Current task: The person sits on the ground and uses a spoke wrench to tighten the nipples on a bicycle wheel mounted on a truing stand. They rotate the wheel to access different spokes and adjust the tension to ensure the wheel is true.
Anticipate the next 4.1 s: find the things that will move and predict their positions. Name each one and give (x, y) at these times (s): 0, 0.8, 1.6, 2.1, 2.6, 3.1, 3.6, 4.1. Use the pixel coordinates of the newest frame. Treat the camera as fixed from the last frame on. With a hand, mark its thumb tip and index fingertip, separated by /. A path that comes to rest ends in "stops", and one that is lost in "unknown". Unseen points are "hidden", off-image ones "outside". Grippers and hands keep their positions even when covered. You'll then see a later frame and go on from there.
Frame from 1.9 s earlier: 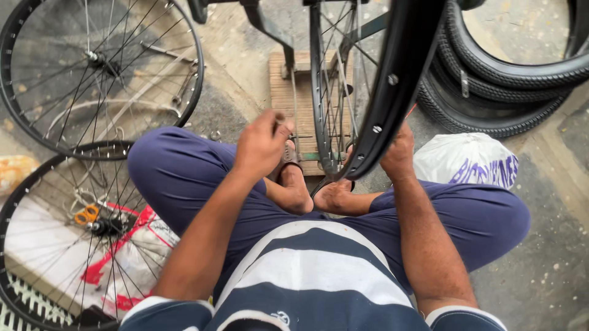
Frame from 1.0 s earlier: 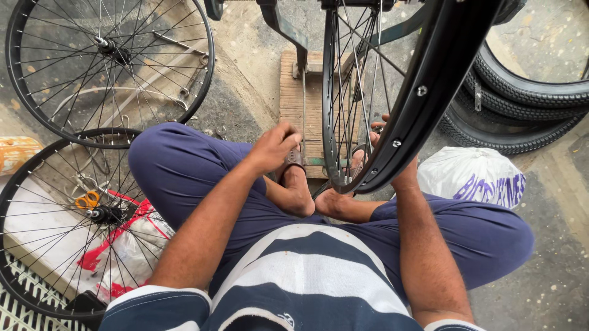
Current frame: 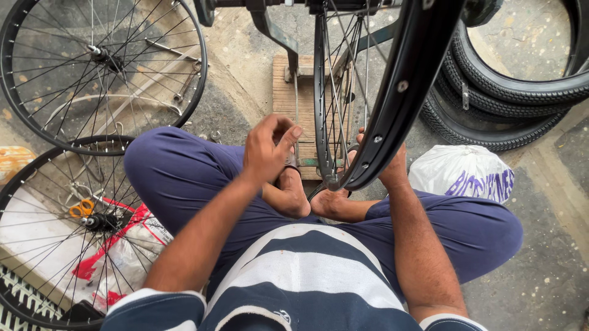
black spoked bicycle wheel: (379, 83) (378, 84) (380, 83) (376, 81) (423, 34) (430, 34) (418, 33) (426, 26)
round metal spoke wrench: hidden (355, 152) (360, 147) (365, 135) (349, 129) (344, 137) (340, 147) hidden
left hand: (300, 129)/(291, 130) (321, 178)/(320, 160) (332, 195)/(324, 176) (324, 193)/(318, 175) (340, 109)/(339, 100) (345, 107)/(344, 103) (338, 154)/(352, 143) (357, 138)/(344, 124)
right hand: (355, 146)/(359, 136) (350, 141)/(347, 140) (360, 132)/(357, 133) (366, 137)/(368, 129) (350, 129)/(350, 115) (343, 128)/(348, 122) (351, 184)/(347, 174) (347, 181)/(344, 169)

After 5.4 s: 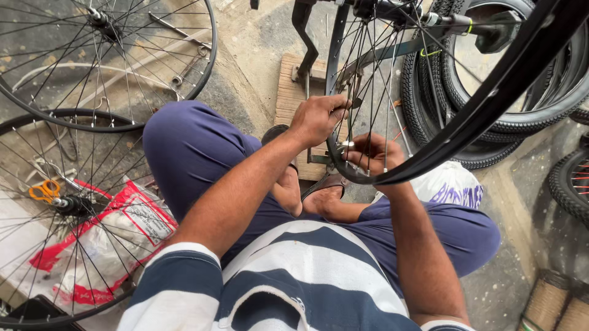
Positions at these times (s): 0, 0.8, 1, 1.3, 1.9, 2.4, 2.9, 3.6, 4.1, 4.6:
black spoked bicycle wheel: (433, 75) (431, 72) (431, 69) (430, 73) (430, 70) (426, 76) (431, 74) (429, 66) stops
round metal spoke wrench: (347, 145) (344, 145) (347, 141) (347, 142) (361, 123) (345, 141) (346, 146) (347, 154) (344, 147) hidden
left hand: (348, 111)/(347, 105) (349, 132)/(357, 122) (348, 149)/(356, 140) (348, 153)/(353, 137) (354, 117)/(344, 72) (354, 118)/(343, 73) (354, 117)/(343, 71) (356, 116)/(343, 85) (354, 110)/(341, 81) (351, 109)/(340, 73)
right hand: (350, 153)/(354, 142) (351, 144)/(350, 127) (352, 169)/(356, 154) (358, 159)/(359, 150) (362, 131)/(358, 120) (348, 137)/(346, 129) (328, 140)/(343, 130) (359, 158)/(338, 137) (339, 157)/(341, 142) (327, 133)/(342, 129)

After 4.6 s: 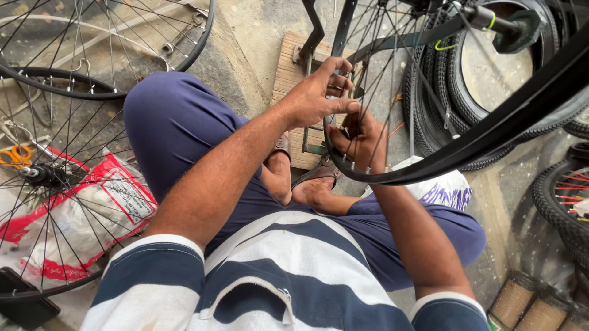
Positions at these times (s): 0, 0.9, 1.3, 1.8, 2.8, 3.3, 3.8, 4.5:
black spoked bicycle wheel: (440, 75) (437, 72) (396, 100) (392, 103) (413, 98) (436, 101) (402, 108) (412, 111)
round metal spoke wrench: hidden hidden (326, 136) (326, 141) (338, 147) (324, 126) (361, 147) hidden
left hand: (358, 108)/(350, 68) (357, 110)/(344, 64) (352, 117)/(345, 86) (354, 117)/(347, 87) (362, 116)/(344, 98) (392, 189)/(383, 160) (320, 176)/(326, 159) (327, 175)/(329, 160)
right hand: (329, 130)/(345, 127) (355, 138)/(355, 122) (329, 138)/(325, 121) (329, 148)/(319, 134) (336, 154)/(327, 136) (331, 123)/(329, 116) (366, 148)/(371, 137) (345, 149)/(339, 146)

